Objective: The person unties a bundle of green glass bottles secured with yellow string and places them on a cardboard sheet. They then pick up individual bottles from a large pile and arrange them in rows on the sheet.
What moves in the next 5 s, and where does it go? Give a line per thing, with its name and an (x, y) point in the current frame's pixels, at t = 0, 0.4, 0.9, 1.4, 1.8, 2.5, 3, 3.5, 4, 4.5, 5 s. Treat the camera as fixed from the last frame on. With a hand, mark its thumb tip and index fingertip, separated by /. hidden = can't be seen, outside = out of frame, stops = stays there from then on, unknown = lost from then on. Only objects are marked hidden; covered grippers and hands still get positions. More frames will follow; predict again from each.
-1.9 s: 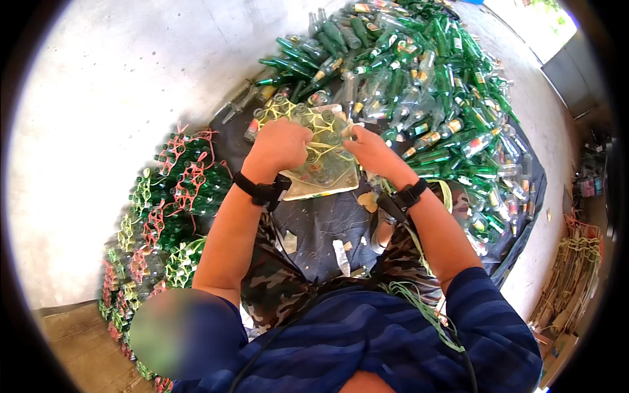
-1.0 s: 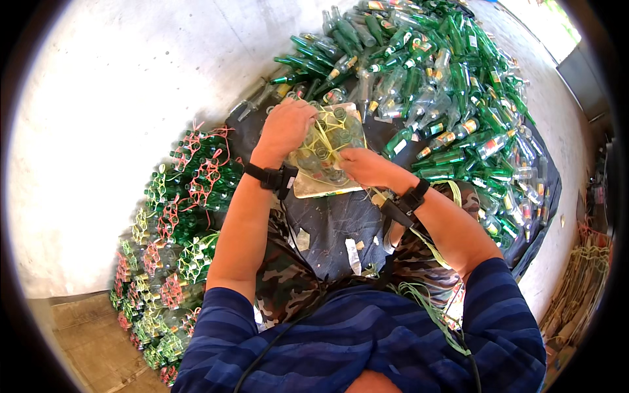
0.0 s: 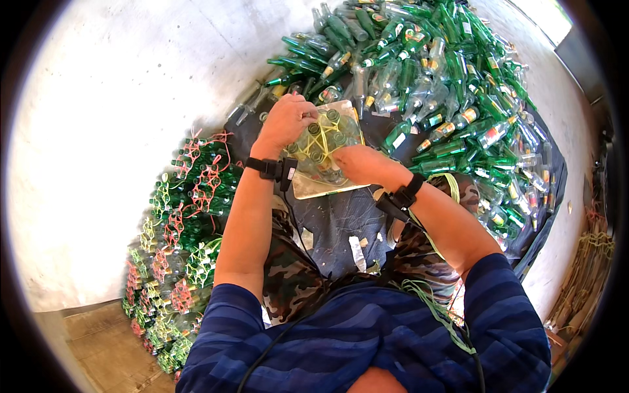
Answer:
bundle of clear glass bottles tied with yellow string: (316, 143) (317, 143) (313, 146) (308, 155) (310, 158) (308, 146) (307, 147) (303, 144) (299, 144) (298, 134) (304, 142)
left hand: (314, 119)/(315, 118) (313, 125)/(318, 124) (314, 141)/(317, 132) (334, 152)/(331, 147) (335, 142)/(331, 145) (335, 144)/(330, 148) (333, 148)/(329, 151) (333, 147)/(327, 148) (336, 139)/(332, 140) (333, 135)/(332, 135) (326, 130)/(324, 131)
right hand: (344, 165)/(342, 165) (353, 168)/(349, 168) (352, 164)/(353, 163) (353, 164)/(363, 172) (470, 121)/(463, 119) (360, 120)/(358, 119) (338, 152)/(353, 138) (347, 143)/(355, 145) (346, 115)/(356, 113) (368, 111)/(371, 113) (354, 116)/(357, 115)

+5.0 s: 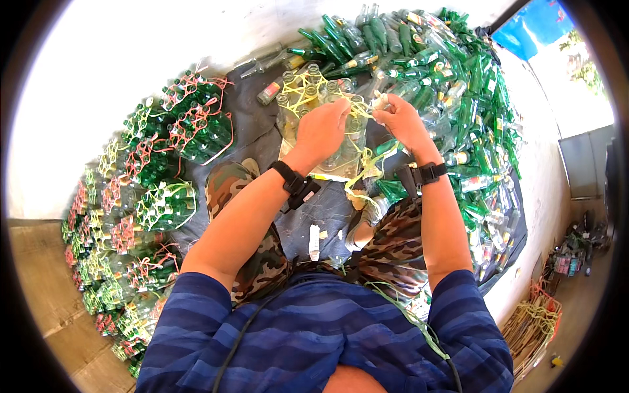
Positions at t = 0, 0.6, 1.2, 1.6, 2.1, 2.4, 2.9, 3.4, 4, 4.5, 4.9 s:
left hand: (346, 113)/(343, 113) (343, 118)/(346, 116) (344, 120)/(344, 117) (343, 122)/(343, 117) (344, 118)/(341, 115) (344, 109)/(343, 111) (346, 108)/(350, 110) (350, 117)/(351, 114) (344, 120)/(350, 115) (348, 117)/(351, 112) (329, 103)/(322, 85)
right hand: (375, 112)/(376, 112) (392, 112)/(389, 115) (359, 120)/(363, 117) (358, 117)/(360, 115) (359, 118)/(358, 114) (361, 114)/(361, 111) (351, 113)/(352, 107) (367, 112)/(364, 108) (367, 126)/(364, 129) (364, 127)/(365, 134) (366, 140)/(367, 143)

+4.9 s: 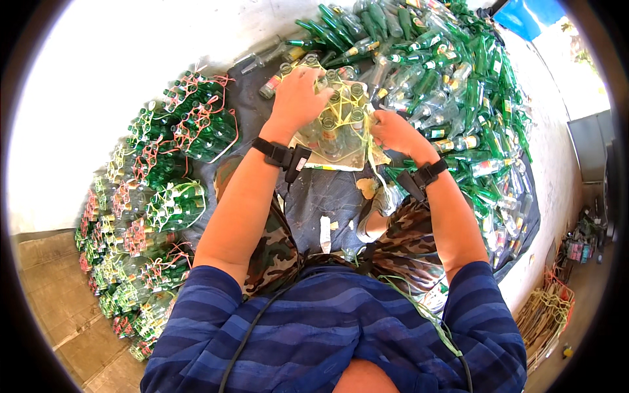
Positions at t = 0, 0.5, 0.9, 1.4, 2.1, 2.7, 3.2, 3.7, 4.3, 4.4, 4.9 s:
bundle of clear glass bottles tied with yellow string: (324, 108) (327, 108) (329, 106) (328, 114) (327, 114) (326, 112) (279, 100) (110, 177) (144, 287) (149, 296) (175, 280)
left hand: (330, 92)/(322, 74) (324, 111)/(319, 78) (325, 104)/(327, 93) (332, 101)/(329, 94) (339, 100)/(336, 90) (347, 96)/(342, 84) (294, 77)/(284, 69) (116, 140)/(109, 123) (128, 277)/(119, 268) (133, 288)/(124, 280) (168, 273)/(163, 266)
right hand: (372, 128)/(373, 131) (380, 130)/(380, 127) (379, 128)/(380, 124) (382, 127)/(378, 120) (382, 124)/(385, 117) (387, 126)/(385, 116) (390, 126)/(389, 114) (370, 117)/(375, 107) (369, 104)/(371, 103) (368, 97)/(371, 98) (366, 98)/(368, 102)

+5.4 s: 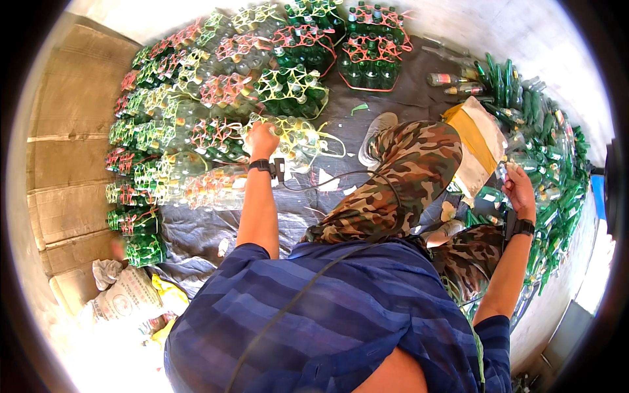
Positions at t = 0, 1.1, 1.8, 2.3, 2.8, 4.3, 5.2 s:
bundle of clear glass bottles tied with yellow string: (287, 145) (301, 127) stops
left hand: (273, 137)/(274, 129) (490, 75)/(479, 58) (513, 144)/(508, 138) (486, 158)/(489, 150) (484, 145)/(487, 139) (488, 148)/(491, 140) (502, 144)/(503, 138)
right hand: (509, 168)/(508, 167) (499, 185)/(500, 185) (513, 206)/(513, 205) (494, 180)/(496, 177) (500, 187)/(502, 182) (507, 210)/(507, 210) (507, 218)/(504, 218)

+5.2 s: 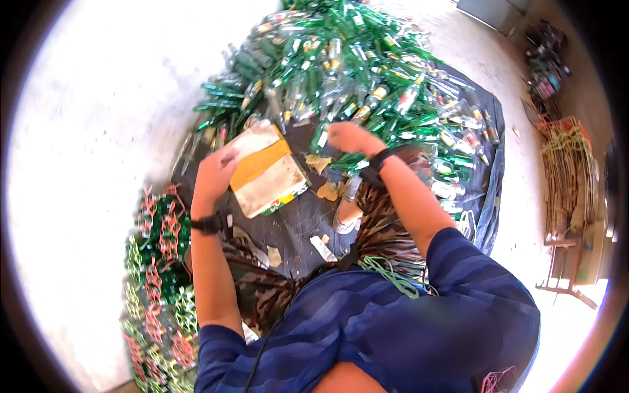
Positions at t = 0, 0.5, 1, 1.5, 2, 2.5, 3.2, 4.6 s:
green glass bottle: hidden hidden hidden hidden (376, 159) (400, 121) (278, 140) (257, 178)
left hand: (237, 163)/(236, 155) (254, 190)/(251, 179) (252, 187)/(250, 176) (254, 186)/(253, 174) (261, 184)/(258, 175) (208, 137)/(210, 135) (217, 154)/(219, 151) (228, 163)/(227, 155)
right hand: (332, 140)/(333, 141) (335, 155)/(333, 150) (415, 69)/(410, 67) (389, 156)/(390, 157) (394, 137)/(392, 146) (407, 123)/(408, 133) (268, 113)/(276, 106) (245, 178)/(249, 165)

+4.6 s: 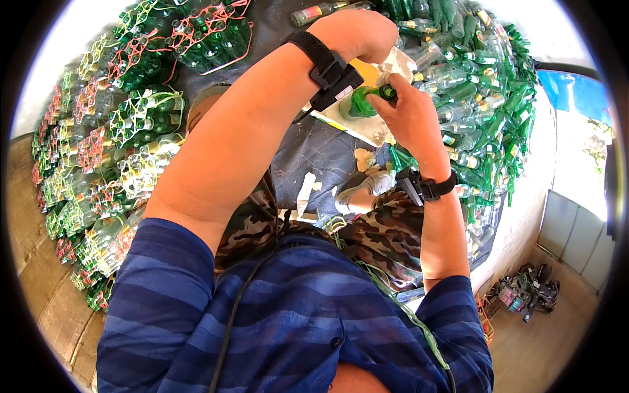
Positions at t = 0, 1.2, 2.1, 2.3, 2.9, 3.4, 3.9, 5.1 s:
green glass bottle: hidden hidden hidden hidden (397, 186) (409, 188) (423, 201) (427, 86)
left hand: (370, 56)/(375, 47) (382, 50)/(384, 42) (334, 1)/(331, 0) outside (358, 22)/(353, 22) (365, 33)/(361, 31) outside (391, 21)/(388, 20)
right hand: (372, 99)/(390, 93) (521, 174)/(518, 171) (375, 214)/(371, 218) (385, 198)/(382, 201) (392, 169)/(388, 168) (404, 177)/(395, 178) (417, 196)/(408, 197) (460, 76)/(465, 83)

